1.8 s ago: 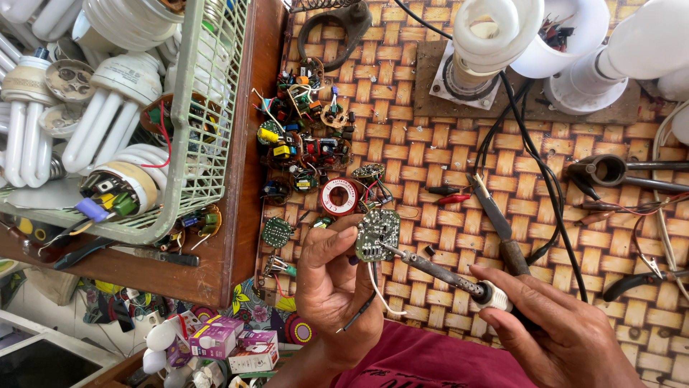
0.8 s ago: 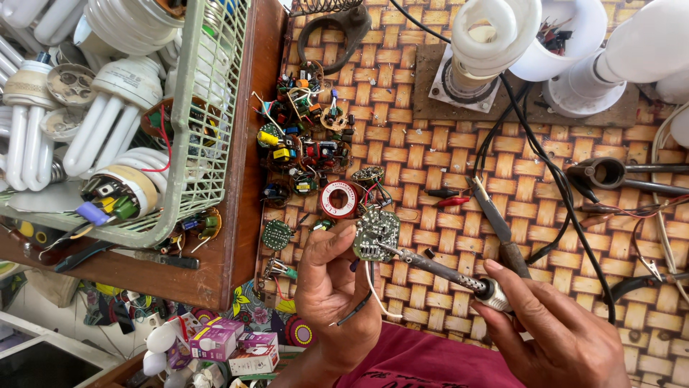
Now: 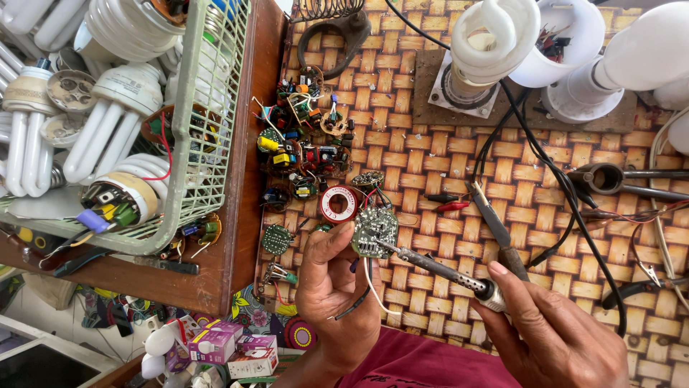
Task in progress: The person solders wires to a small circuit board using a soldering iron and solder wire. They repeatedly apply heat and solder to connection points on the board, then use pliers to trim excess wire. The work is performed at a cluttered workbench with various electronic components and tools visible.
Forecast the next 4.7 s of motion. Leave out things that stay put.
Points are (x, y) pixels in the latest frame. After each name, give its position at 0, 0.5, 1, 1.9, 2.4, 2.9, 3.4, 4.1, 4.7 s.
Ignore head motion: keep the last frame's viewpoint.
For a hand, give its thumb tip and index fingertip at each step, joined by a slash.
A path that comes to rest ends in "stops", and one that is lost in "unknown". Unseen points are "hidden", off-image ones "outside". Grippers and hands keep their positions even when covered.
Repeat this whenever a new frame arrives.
small round circuit board with wires: (375, 233) (376, 230) (376, 228) (377, 217) (379, 215) (383, 226) (381, 237) (374, 243) (374, 246)
soldering iron with white and black handle: (492, 294) (493, 293) (489, 291) (484, 285) (486, 284) (492, 292) (494, 301) (488, 308) (496, 312)
left hand: (368, 255)/(348, 231) (372, 251)/(351, 230) (373, 248)/(352, 224) (369, 235)/(354, 213) (374, 233)/(356, 214) (377, 249)/(360, 226) (371, 263)/(357, 241) (367, 265)/(347, 244) (358, 264)/(352, 245)
right hand: (478, 296)/(495, 267) (481, 295)/(496, 266) (475, 291)/(492, 266) (471, 286)/(492, 260) (470, 287)/(489, 259) (477, 297)/(495, 263) (480, 305)/(496, 275) (475, 310)/(490, 281) (483, 315)/(497, 283)

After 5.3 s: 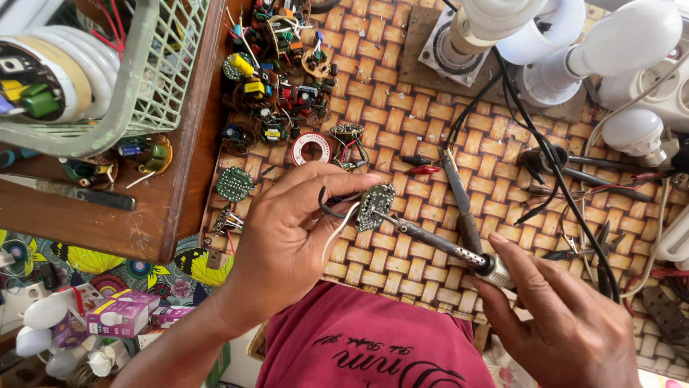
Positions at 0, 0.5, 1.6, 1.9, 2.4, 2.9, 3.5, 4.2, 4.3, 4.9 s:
small round circuit board with wires: (375, 206) (380, 228) (371, 246) (368, 247) (366, 248) (365, 250) (366, 249) (369, 243) (370, 242) (356, 182)
soldering iron with white and black handle: (495, 271) (514, 280) (509, 273) (504, 271) (501, 268) (496, 269) (494, 266) (490, 262) (491, 261) (519, 194)
left hand: (350, 203)/(378, 178) (364, 218)/(386, 198) (359, 230)/(384, 214) (355, 232)/(383, 219) (353, 233)/(382, 222) (346, 237)/(384, 227) (352, 233)/(381, 227) (356, 229)/(383, 220) (364, 228)/(384, 217) (336, 179)/(349, 147)
right hand: (479, 274)/(497, 237) (497, 280)/(508, 245) (491, 275)/(500, 246) (487, 276)/(495, 246) (484, 274)/(496, 244) (480, 275)/(488, 246) (478, 272)/(488, 243) (473, 268)/(484, 240) (475, 267)/(486, 239) (511, 206)/(522, 168)

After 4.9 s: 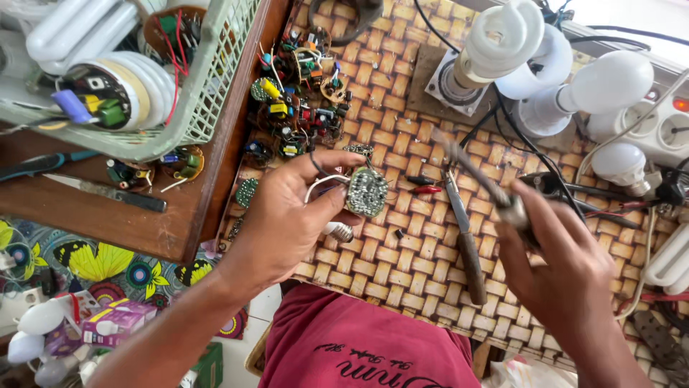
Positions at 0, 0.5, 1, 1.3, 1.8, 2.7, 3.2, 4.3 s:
small round circuit board with wires: (366, 193) (352, 195) (364, 206) (424, 234) (459, 258) (439, 271) (437, 265) (329, 197)
soldering iron with white and black handle: (514, 211) (393, 70) (395, 86) (395, 86) (395, 86) (395, 86) (395, 86) (457, 171)
left hand: (348, 189)/(362, 162) (335, 201)/(337, 166) (346, 213)/(352, 180) (404, 244)/(413, 201) (449, 273)/(441, 243) (419, 255)/(423, 251) (424, 243)/(425, 249) (315, 166)/(323, 164)
right hand: (505, 221)/(515, 187) (395, 92)/(403, 47) (415, 197)/(394, 133) (411, 256)/(431, 201) (449, 292)/(456, 232) (417, 309)/(464, 253) (410, 296)/(466, 254) (464, 198)/(467, 170)

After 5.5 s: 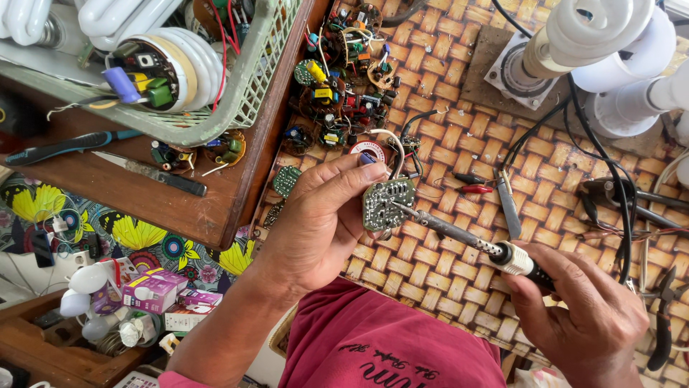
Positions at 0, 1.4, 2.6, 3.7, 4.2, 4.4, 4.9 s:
small round circuit board with wires: (388, 204) (389, 212) (389, 217) (389, 216) (390, 218) stops
soldering iron with white and black handle: (515, 260) (511, 264) (514, 273) (509, 272) (510, 276) (509, 277) (514, 283)
left hand: (379, 168)/(394, 161) (381, 181)/(385, 183) (374, 199)/(386, 193) (377, 201)/(383, 189) (379, 206)/(387, 193) (379, 207)/(387, 193) (385, 210)/(393, 196)
right hand: (514, 266)/(528, 248) (506, 265)/(522, 251) (513, 281)/(526, 257) (509, 277)/(521, 253) (510, 280)/(523, 254) (508, 281)/(523, 257) (515, 293)/(531, 263)

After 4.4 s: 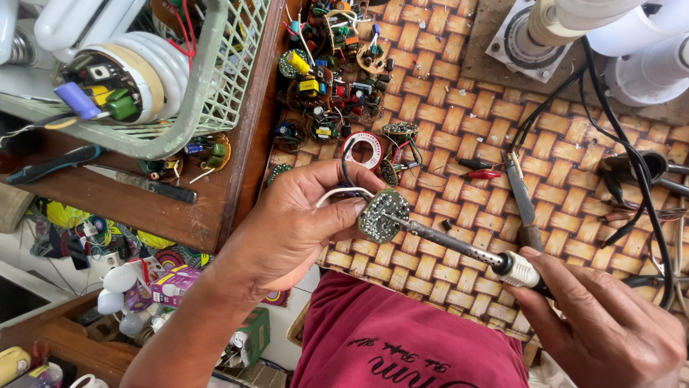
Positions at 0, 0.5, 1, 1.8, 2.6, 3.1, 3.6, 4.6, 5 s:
small round circuit board with wires: (384, 216) (387, 218) (390, 225) (388, 198) (412, 226) (495, 245) (540, 266) (599, 328) (599, 353)
soldering iron with white and black handle: (519, 271) (523, 277) (529, 282) (548, 256) (440, 39) stops
knife with wooden handle: hidden hidden hidden hidden hidden (538, 232) (556, 256) stops
black-handled needle-nose pliers: (648, 280) (648, 280) (648, 280) (648, 280) (648, 280) (648, 280) (648, 280) outside outside
left hand: (369, 205)/(379, 189) (376, 208)/(385, 192) (375, 218)/(386, 199) (373, 186)/(379, 169) (388, 209)/(400, 183) (477, 229)/(480, 209) (523, 256)/(526, 231) (593, 307)/(592, 276) outside/(635, 329)
right hand: (517, 276)/(532, 249) (524, 288)/(541, 255) (528, 290)/(549, 260) (551, 268)/(568, 251) (463, 84)/(479, 38) (527, 269)/(571, 249) (617, 306)/(629, 296) outside (614, 349)/(636, 353)

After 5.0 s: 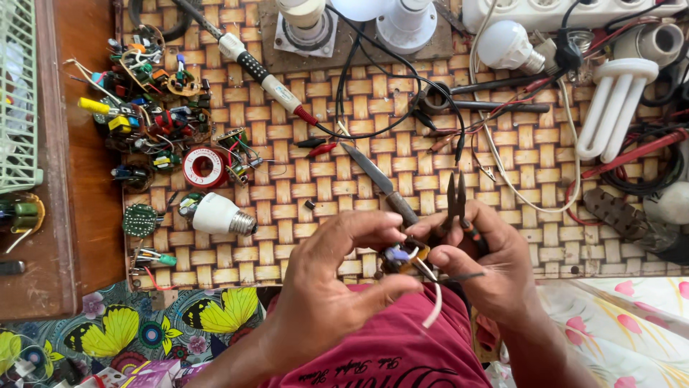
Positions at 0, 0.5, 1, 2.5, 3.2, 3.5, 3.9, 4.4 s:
small round circuit board with wires: (407, 257) (373, 241) (341, 221) (344, 235) (346, 242) (343, 245) (341, 252) (342, 253)
knife with wooden handle: (392, 195) (397, 197) (427, 207) stops
black-handled needle-nose pliers: (456, 219) (450, 208) (476, 249) (395, 254) (394, 258) (392, 262) (395, 273) (394, 270)
left hand: (418, 291)/(396, 220) (396, 272)/(370, 218) (370, 240)/(328, 203) (345, 241)/(346, 206) (355, 258)/(352, 220) (358, 265)/(346, 219) (353, 269)/(349, 229) (352, 270)/(348, 229)
right hand: (433, 250)/(454, 247) (421, 245)/(441, 240) (451, 247)/(466, 256) (391, 261)/(417, 265) (396, 264)/(415, 265) (388, 269)/(413, 273) (391, 283)/(399, 271) (392, 280)/(411, 296)

